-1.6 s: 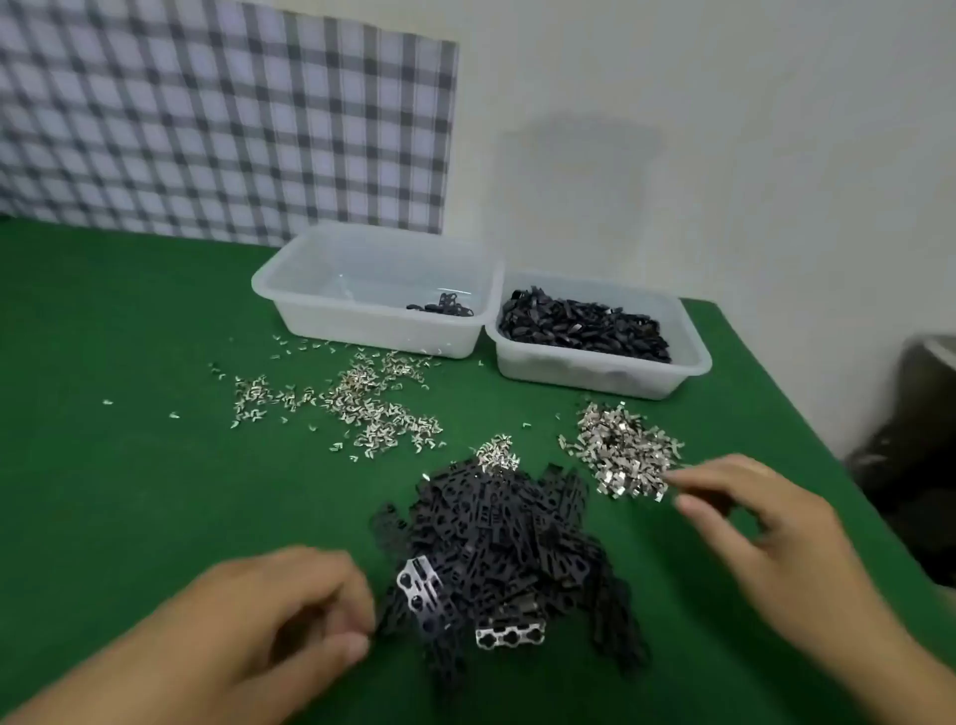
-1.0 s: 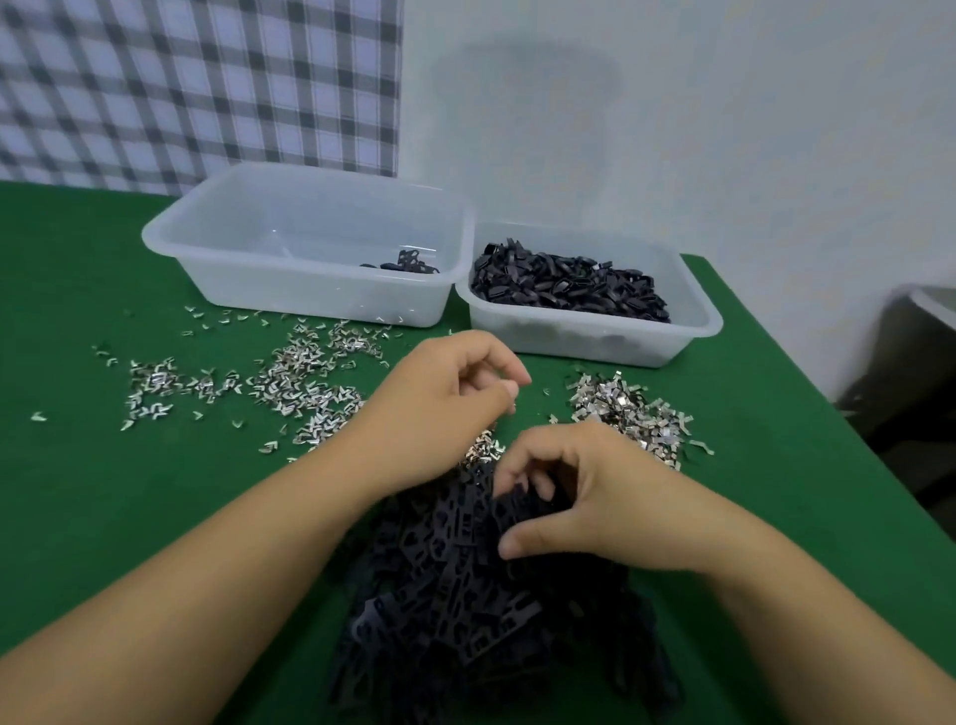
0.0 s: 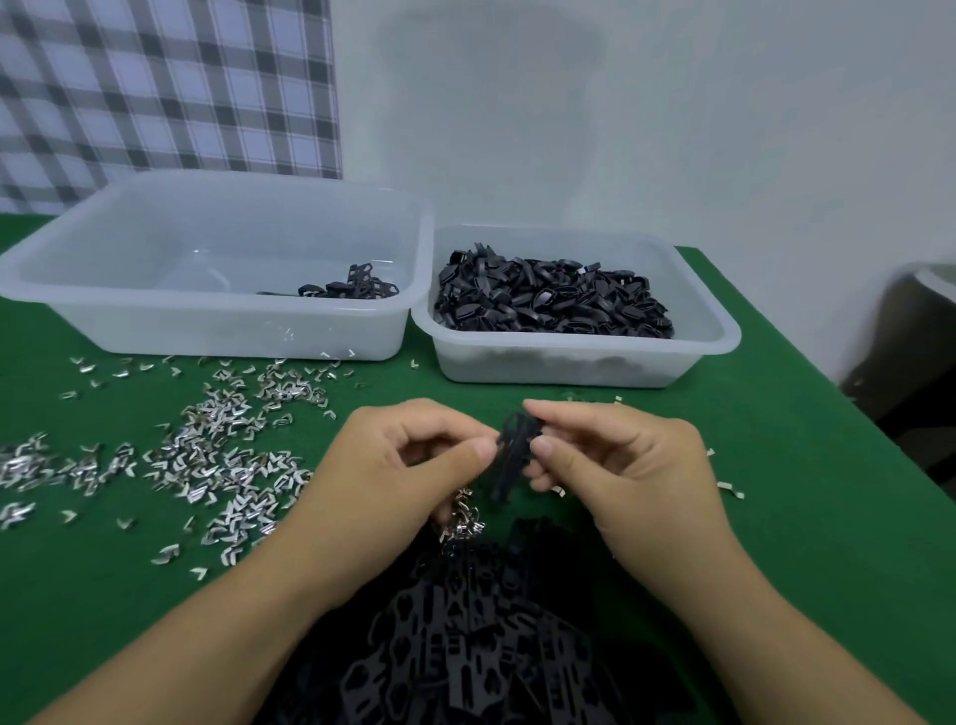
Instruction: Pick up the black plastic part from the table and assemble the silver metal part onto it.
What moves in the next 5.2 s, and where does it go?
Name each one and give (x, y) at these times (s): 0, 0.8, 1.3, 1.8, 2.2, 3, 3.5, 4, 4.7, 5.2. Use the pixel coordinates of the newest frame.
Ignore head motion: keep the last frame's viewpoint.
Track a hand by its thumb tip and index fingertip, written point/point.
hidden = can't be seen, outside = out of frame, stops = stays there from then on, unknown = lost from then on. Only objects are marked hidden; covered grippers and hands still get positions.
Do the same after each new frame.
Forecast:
black perforated plastic plate: (512, 454) (502, 436) (497, 437) (498, 449) (502, 474) (500, 481) (505, 456) stops
small silver metal clip: hidden hidden hidden (562, 430) (527, 461) (518, 451) (513, 445) (508, 444) (508, 448) hidden
left hand: (494, 445)/(511, 446) (479, 426)/(490, 430) (472, 422)/(482, 427) (481, 449)/(508, 426) (522, 468)/(528, 452) (502, 458)/(508, 461) (495, 460)/(494, 412) (502, 468)/(499, 447) (505, 471)/(504, 450) (505, 472)/(513, 441)
right hand: (528, 451)/(520, 407) (563, 416)/(552, 393) (537, 480)/(517, 466) (552, 445)/(554, 435) (526, 462)/(535, 446) (518, 454)/(517, 452) (536, 438)/(533, 442) (532, 442)/(529, 444) (523, 448)/(520, 448) (514, 456)/(511, 453)

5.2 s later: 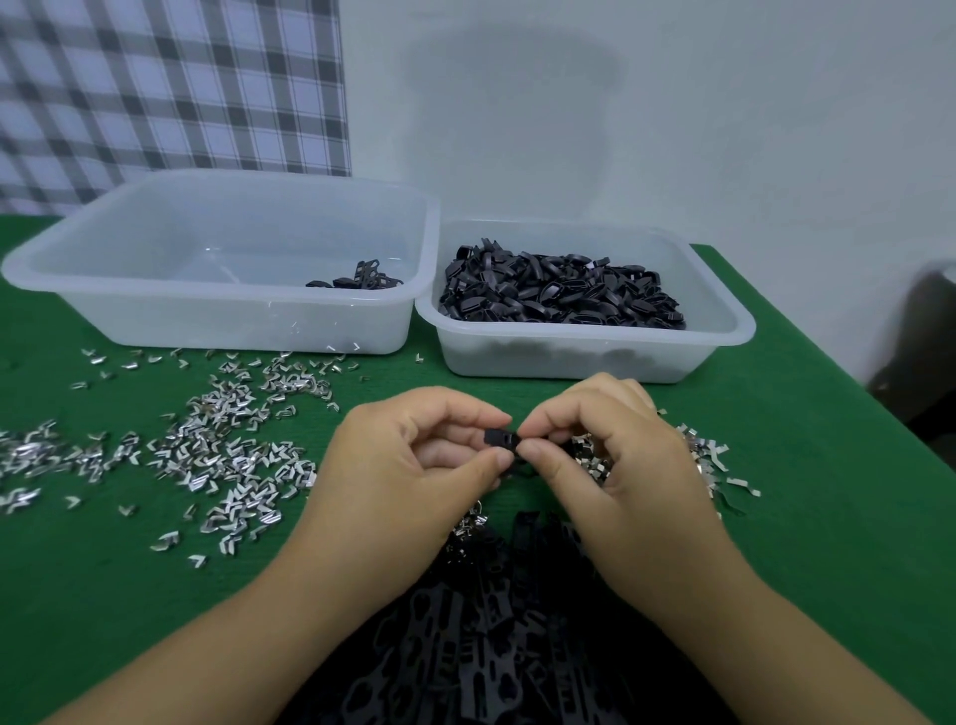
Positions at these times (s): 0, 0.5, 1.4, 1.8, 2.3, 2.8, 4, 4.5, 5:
black perforated plastic plate: (514, 448) (507, 447) (485, 423) (494, 439) (494, 452) (510, 441) (511, 440) (506, 432) (494, 420)
small silver metal clip: hidden hidden (479, 411) (484, 418) (490, 426) (497, 434) (507, 428) (492, 421) (476, 406)
small silver metal clip: hidden hidden hidden (530, 432) (517, 442) (536, 426) (530, 430) (507, 422) (498, 409)
left hand: (508, 462)/(515, 430) (521, 461)/(515, 414) (471, 427)/(487, 402) (497, 435)/(523, 420) (513, 450)/(514, 471) (499, 458)/(511, 396) (495, 444)/(504, 408) (494, 436)/(490, 408) (477, 421)/(489, 385)
right hand: (517, 445)/(513, 442) (514, 441)/(507, 446) (542, 458)/(543, 462) (529, 436)/(538, 442) (520, 444)/(509, 432) (558, 418)/(547, 415) (544, 428)/(538, 430) (519, 430)/(526, 433) (515, 406)/(515, 420)

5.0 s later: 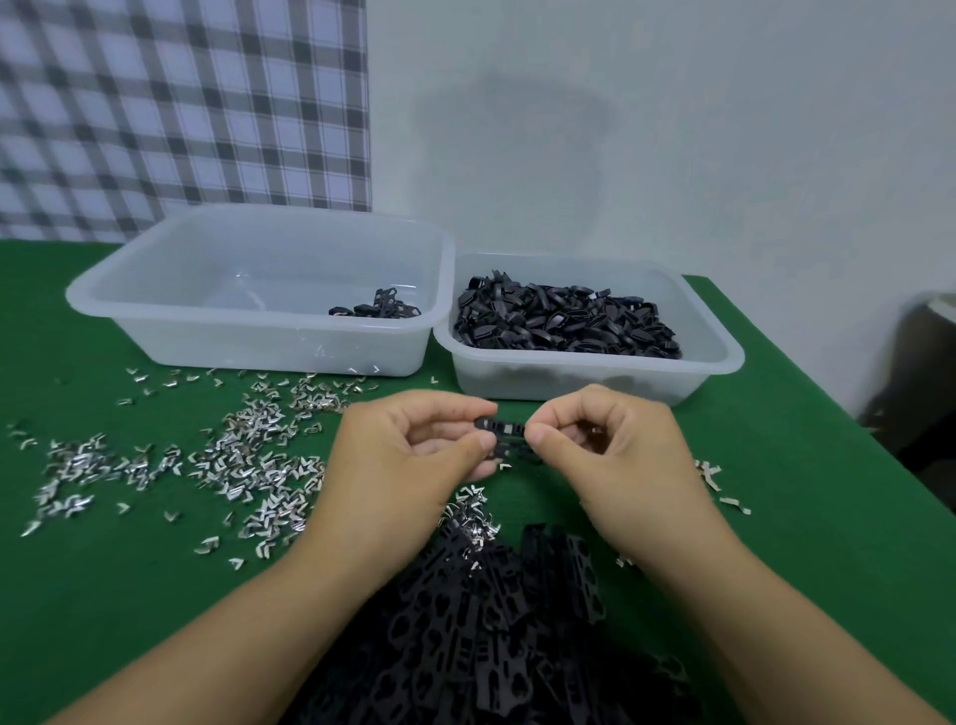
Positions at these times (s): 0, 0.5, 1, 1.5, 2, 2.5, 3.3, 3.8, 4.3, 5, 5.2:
black perforated plastic plate: (506, 439) (476, 413) (488, 431) (509, 450) (503, 456) (508, 455) (507, 465) (502, 448) stops
small silver metal clip: (490, 426) (468, 404) (477, 421) hidden hidden hidden hidden hidden hidden hidden hidden
small silver metal clip: (509, 429) (491, 402) (500, 421) hidden hidden hidden hidden hidden hidden hidden hidden
left hand: (490, 440)/(503, 408) (458, 415)/(455, 392) (474, 431)/(468, 403) (500, 455)/(504, 423) (498, 460)/(507, 446) (493, 458)/(514, 428) (501, 444)/(513, 448) (479, 444)/(498, 414) (493, 451)/(504, 418) (496, 452)/(505, 402) (489, 452)/(493, 421)
right hand: (524, 427)/(525, 440) (507, 456)/(496, 432) (518, 446)/(518, 444) (514, 439)/(513, 440) (510, 434)/(495, 422) (510, 437)/(505, 436) (512, 435)/(505, 414) (526, 433)/(522, 431) (517, 433)/(512, 424) (508, 438)/(504, 434) (503, 449)/(490, 420)

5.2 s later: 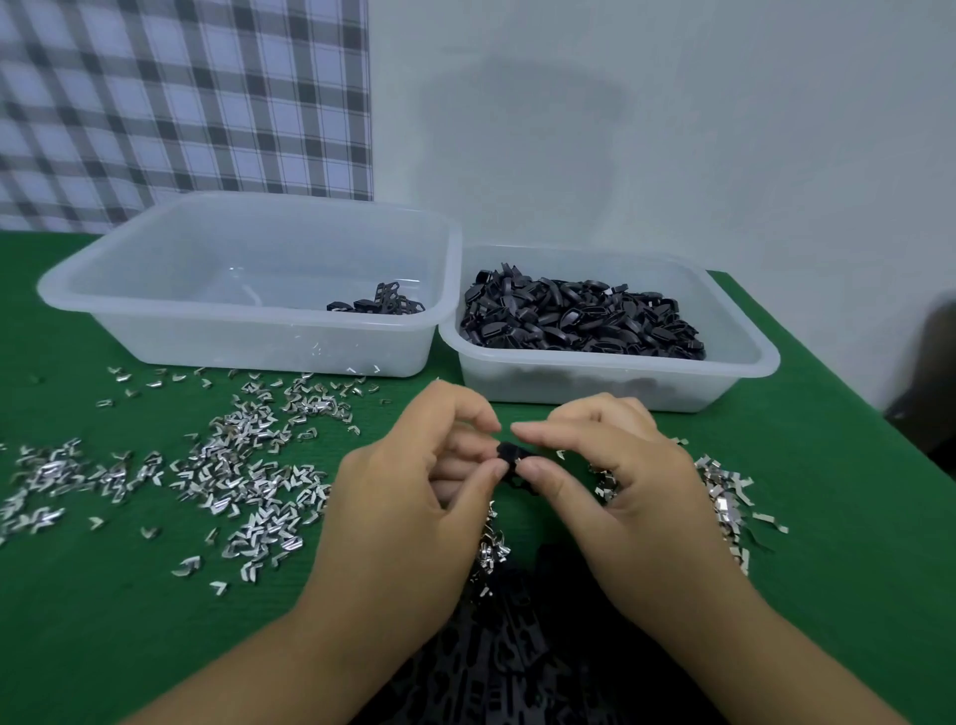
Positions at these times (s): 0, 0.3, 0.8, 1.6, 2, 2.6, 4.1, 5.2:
black perforated plastic plate: (520, 463) (519, 464) (476, 421) (487, 427) (498, 433) (513, 445) (521, 452) (519, 460)
small silver metal clip: hidden hidden (461, 409) (473, 414) (485, 421) (503, 433) hidden hidden
small silver metal clip: hidden hidden (494, 409) (506, 416) (518, 422) (530, 436) hidden hidden
left hand: (501, 464)/(508, 431) (510, 464)/(489, 447) (448, 417)/(429, 405) (459, 424)/(443, 405) (474, 429)/(465, 413) (489, 444)/(495, 408) (494, 456)/(520, 425) (505, 456)/(505, 448)
right hand: (517, 461)/(502, 429) (521, 450)/(504, 443) (490, 498)/(468, 477) (515, 475)/(511, 470) (523, 453)/(535, 448) (555, 427)/(542, 421) (522, 460)/(514, 424) (564, 326)/(555, 326)

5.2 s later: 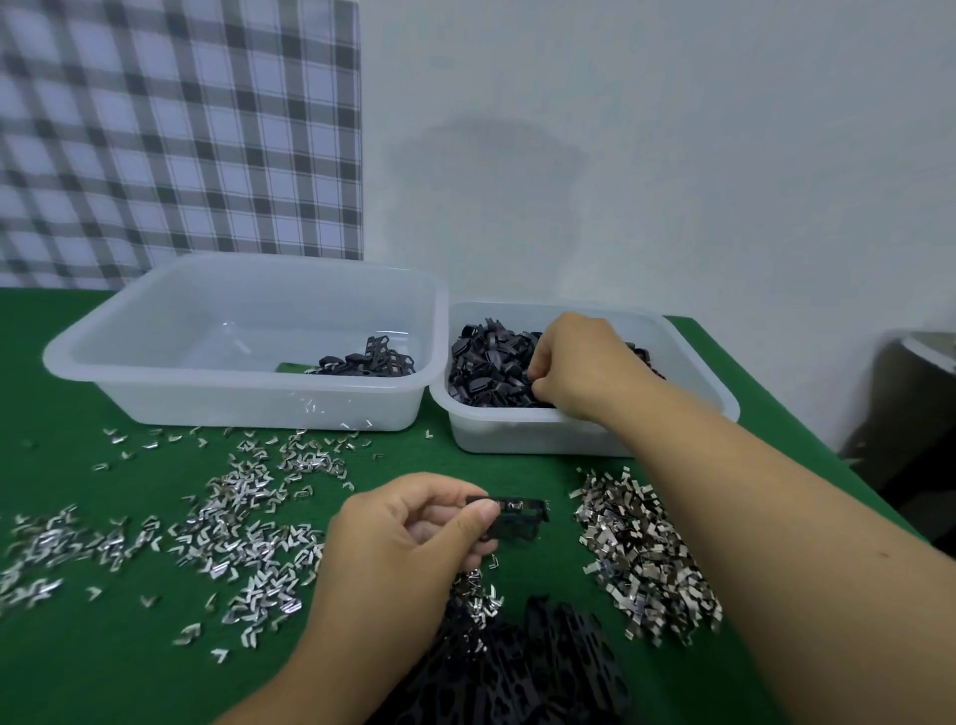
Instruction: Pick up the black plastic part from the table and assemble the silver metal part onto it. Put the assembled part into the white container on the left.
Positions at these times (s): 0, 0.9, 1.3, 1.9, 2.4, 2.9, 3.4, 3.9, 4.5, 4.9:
black perforated plastic plate: (508, 517) (492, 503) (495, 503) (492, 499) (392, 283) hidden hidden hidden hidden hidden
black perforated plastic plate: hidden hidden hidden hidden hidden (580, 668) (594, 660) (571, 515) (534, 534) (511, 503)
small black plastic cap: hidden (543, 481) (536, 490) (522, 493) hidden hidden hidden hidden hidden hidden
left hand: (495, 512)/(495, 506) (465, 486)/(474, 491) (468, 487)/(480, 487) (471, 488)/(485, 478) (423, 456)/(459, 465) (430, 469)/(461, 477) (433, 474)/(468, 477) (496, 483)/(518, 484) (547, 565)/(557, 519) (518, 526)/(519, 528)
right hand: (545, 380)/(537, 378) (537, 494)/(530, 483) (531, 496)/(526, 493) (520, 499)/(507, 493) (430, 278)/(416, 265) (505, 545)/(489, 530) (573, 688)/(565, 600) (586, 499)/(586, 487) (520, 530)/(524, 511) (547, 509)/(536, 482)

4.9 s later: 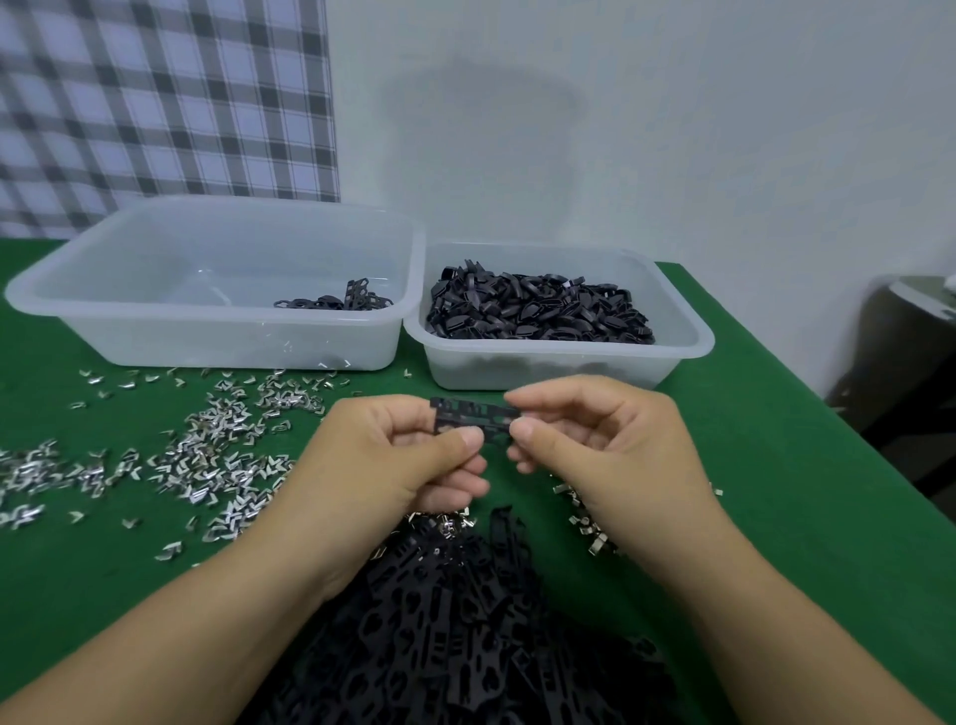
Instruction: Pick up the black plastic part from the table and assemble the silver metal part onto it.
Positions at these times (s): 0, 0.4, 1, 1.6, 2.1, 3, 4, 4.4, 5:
black perforated plastic plate: (475, 419) (455, 407) (458, 417) (459, 419) (459, 420) (480, 461) (485, 441) stops
left hand: (484, 443)/(487, 447) (449, 415)/(451, 407) (452, 430)/(449, 409) (453, 433)/(451, 410) (453, 431)/(452, 410) (484, 445)/(495, 441) (482, 456)/(478, 439) (482, 450)/(476, 443) (480, 445)/(476, 444)
right hand: (514, 427)/(502, 401) (576, 406)/(561, 395) (567, 434)/(549, 420) (558, 395)/(537, 388) (566, 404)/(544, 403) (498, 441)/(491, 436) (504, 429)/(504, 429) stops

